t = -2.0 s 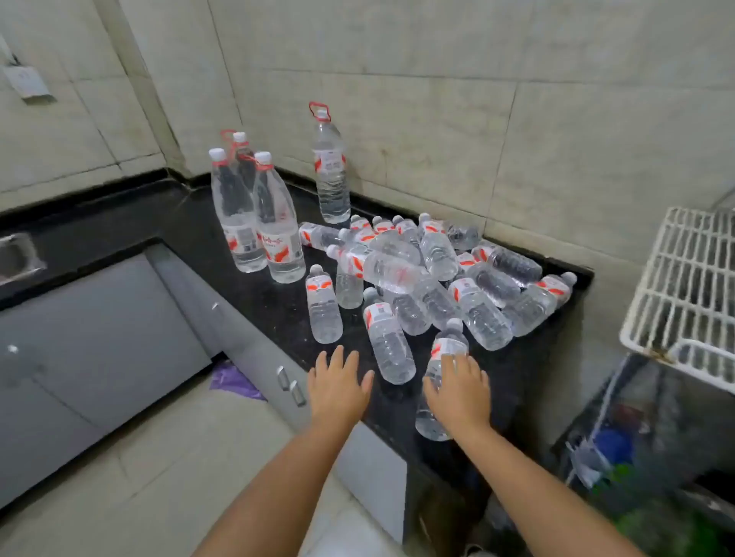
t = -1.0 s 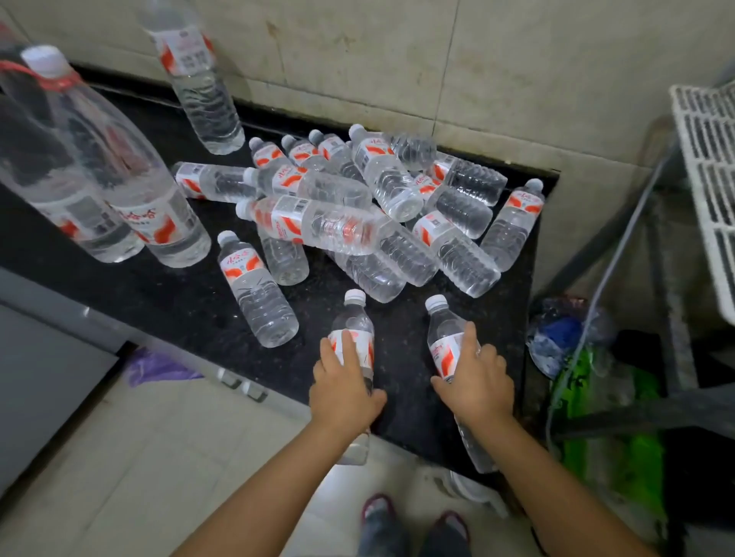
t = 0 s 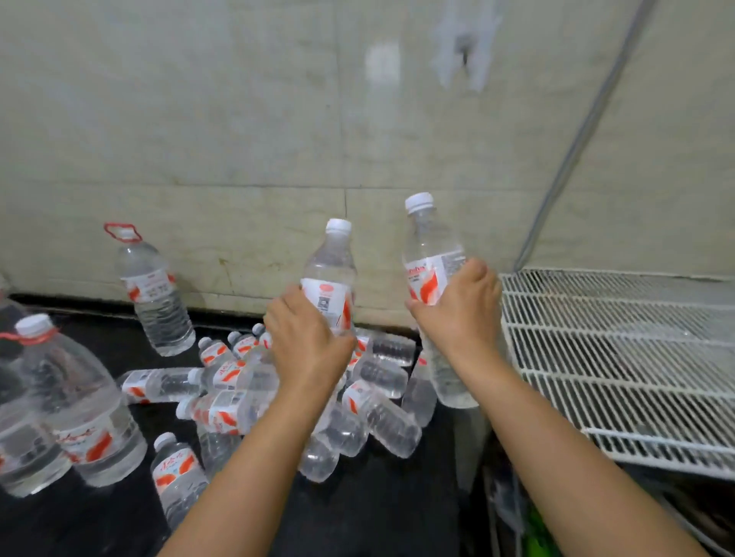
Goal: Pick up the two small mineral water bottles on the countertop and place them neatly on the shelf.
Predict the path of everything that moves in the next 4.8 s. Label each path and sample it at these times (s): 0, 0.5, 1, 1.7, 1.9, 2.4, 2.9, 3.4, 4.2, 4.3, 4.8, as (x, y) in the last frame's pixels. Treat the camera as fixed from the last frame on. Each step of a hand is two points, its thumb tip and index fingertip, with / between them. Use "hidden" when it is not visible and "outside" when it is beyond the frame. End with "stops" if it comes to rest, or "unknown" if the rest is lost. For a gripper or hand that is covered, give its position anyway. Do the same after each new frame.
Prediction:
small water bottle with red-white label: (326, 310) (569, 195) (577, 224) (573, 230) (572, 226) (570, 224) (571, 228) (582, 219) (581, 225) (581, 224) (587, 213)
small water bottle with red-white label: (440, 301) (711, 204) (665, 228) (665, 233) (665, 230) (670, 228) (661, 231) (641, 219) (628, 224) (627, 223) (633, 214)
left hand: (342, 330)/(297, 295) (597, 203)/(551, 166) (610, 224)/(564, 206) (597, 229)/(573, 215) (611, 224)/(560, 215) (608, 227)/(559, 215) (608, 229)/(565, 217) (613, 227)/(577, 210) (605, 247)/(574, 212) (607, 246)/(576, 211) (524, 244)/(504, 222)
right hand: (408, 294)/(461, 264) (686, 200)/outside (646, 225)/(694, 199) (643, 228)/(698, 213) (642, 230)/(699, 211) (651, 229)/(703, 214) (643, 237)/(690, 216) (629, 236)/(670, 206) (621, 253)/(653, 220) (623, 254)/(651, 220) (590, 240)/(585, 223)

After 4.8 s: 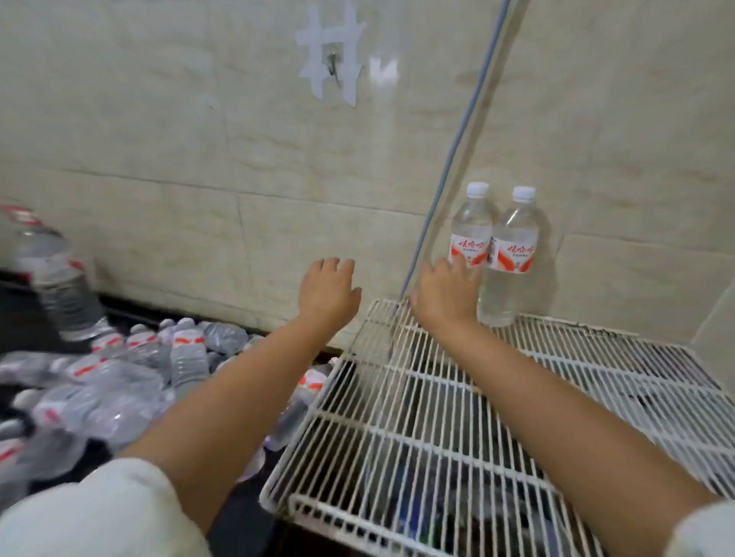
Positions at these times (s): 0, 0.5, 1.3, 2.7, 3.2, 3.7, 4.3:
small water bottle with red-white label: (86, 413) (86, 413) (58, 430) outside outside (53, 347) (445, 287)
small water bottle with red-white label: (109, 374) (109, 374) (91, 385) outside outside (198, 333) (580, 290)
left hand: (358, 281)/(347, 255) (71, 423)/(59, 394) (59, 401)/(84, 397) outside outside (85, 348)/(35, 326) (473, 276)/(419, 251)
right hand: (423, 286)/(428, 265) (132, 374)/(139, 349) (116, 400)/(121, 387) outside/(163, 552) outside/(158, 537) (142, 334)/(207, 298) (545, 289)/(611, 268)

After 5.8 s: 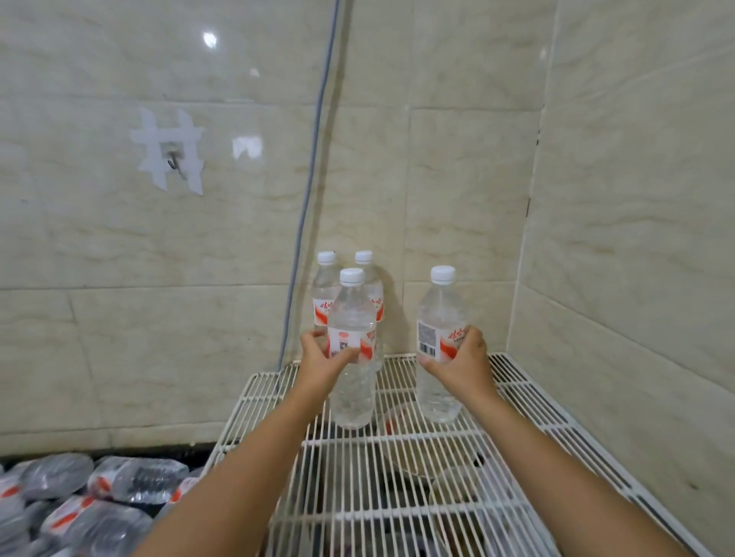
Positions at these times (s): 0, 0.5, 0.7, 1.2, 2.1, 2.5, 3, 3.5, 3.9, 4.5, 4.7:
small water bottle with red-white label: (351, 349) (354, 356) (378, 331) (410, 312) (397, 310) (397, 312) (396, 310) (403, 303) stops
small water bottle with red-white label: (441, 345) (444, 347) (465, 345) (469, 317) (443, 321) (433, 317) (429, 314) (436, 311) stops
left hand: (360, 352)/(331, 331) (381, 342)/(329, 326) (403, 318)/(349, 303) (432, 300)/(383, 291) (409, 356)/(412, 311) (377, 381)/(394, 319) (394, 375)/(391, 298) (356, 342)/(353, 306) (104, 433)/(91, 405) outside outside
right hand: (417, 353)/(458, 326) (423, 356)/(466, 334) (444, 347)/(486, 329) (453, 318)/(489, 303) (428, 329)/(459, 306) (418, 330)/(451, 300) (426, 338)/(449, 300) (408, 341)/(398, 304) (203, 384)/(199, 355) outside outside

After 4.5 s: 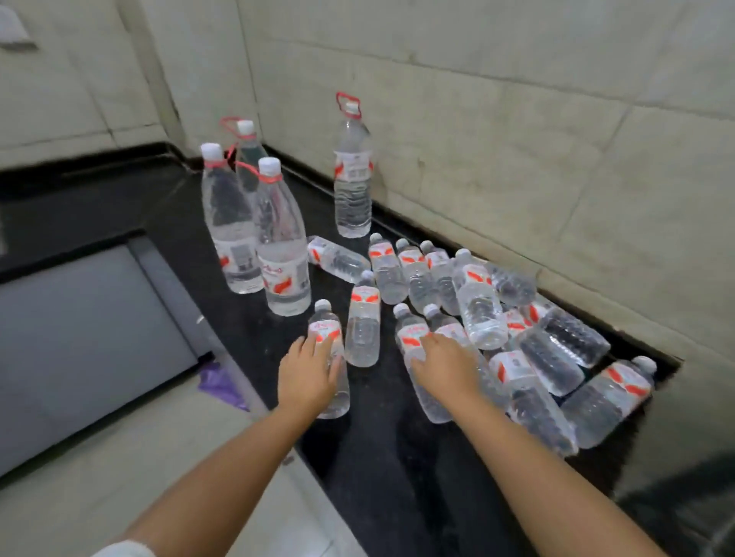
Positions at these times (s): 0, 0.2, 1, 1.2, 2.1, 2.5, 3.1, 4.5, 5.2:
small water bottle with red-white label: (328, 358) (324, 357) (314, 357) (315, 376) (320, 350) (506, 221) outside outside outside
small water bottle with red-white label: (364, 319) (364, 319) (369, 377) (382, 410) (400, 373) (645, 238) hidden outside outside
left hand: (343, 357)/(326, 352) (343, 361)/(321, 332) (325, 385)/(301, 344) (320, 410)/(302, 365) (335, 365)/(306, 329) (522, 250)/(464, 191) outside outside outside
right hand: (417, 354)/(423, 343) (369, 339)/(377, 324) (359, 400)/(370, 356) (371, 433)/(387, 395) (375, 366)/(419, 332) (582, 234)/(679, 198) unknown

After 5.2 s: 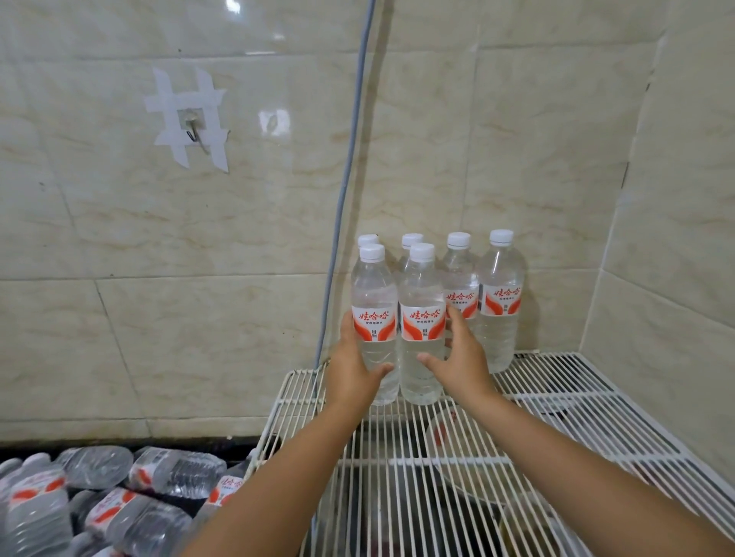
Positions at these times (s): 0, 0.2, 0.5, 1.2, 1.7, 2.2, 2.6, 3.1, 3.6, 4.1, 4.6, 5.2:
small water bottle with red-white label: outside outside outside outside outside outside outside outside outside outside (284, 382) (503, 323)
small water bottle with red-white label: outside outside outside outside outside outside outside outside outside outside (408, 388) (567, 341)
left hand: (396, 364)/(357, 307) (391, 363)/(360, 298) (390, 367)/(363, 301) (70, 508)/(48, 471) outside outside outside outside outside outside (329, 381)/(264, 349) (527, 323)/(451, 294)
right hand: (414, 353)/(442, 296) (415, 353)/(441, 304) (417, 356)/(442, 307) (205, 471)/(213, 433) outside outside outside outside outside outside (358, 383)/(422, 321) (535, 342)/(576, 303)

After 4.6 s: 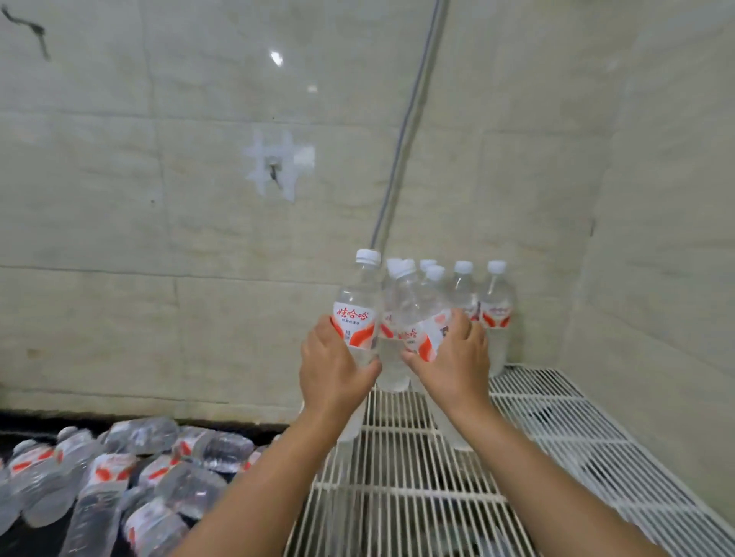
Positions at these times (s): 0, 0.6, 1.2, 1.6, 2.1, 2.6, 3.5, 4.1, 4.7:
small water bottle with red-white label: (353, 342) (502, 322) (491, 326) (484, 324) (482, 325) (481, 323) (481, 323) hidden hidden
small water bottle with red-white label: (434, 354) (551, 342) (536, 325) (517, 329) (513, 329) (511, 331) (511, 331) hidden hidden
small water bottle with red-white label: (100, 505) (100, 505) (100, 505) (100, 505) (100, 505) (100, 505) (100, 505) (96, 487) (81, 546)
small water bottle with red-white label: (155, 532) (155, 532) (155, 532) (155, 532) (155, 532) (155, 532) (155, 532) (160, 539) (170, 525)
left hand: (380, 346)/(336, 323) (518, 325)/(463, 301) (510, 340)/(456, 311) (486, 388)/(483, 310) (477, 406)/(480, 318) (475, 390)/(471, 318) (196, 420)/(190, 414) (74, 537)/(63, 526) (88, 555)/(59, 522)
right hand: (401, 347)/(445, 310) (524, 341)/(556, 315) (515, 325)/(537, 304) (503, 331)/(513, 306) (506, 357)/(523, 332) (507, 354)/(525, 329) (274, 397)/(280, 381) (115, 546)/(165, 496) (138, 543)/(175, 488)

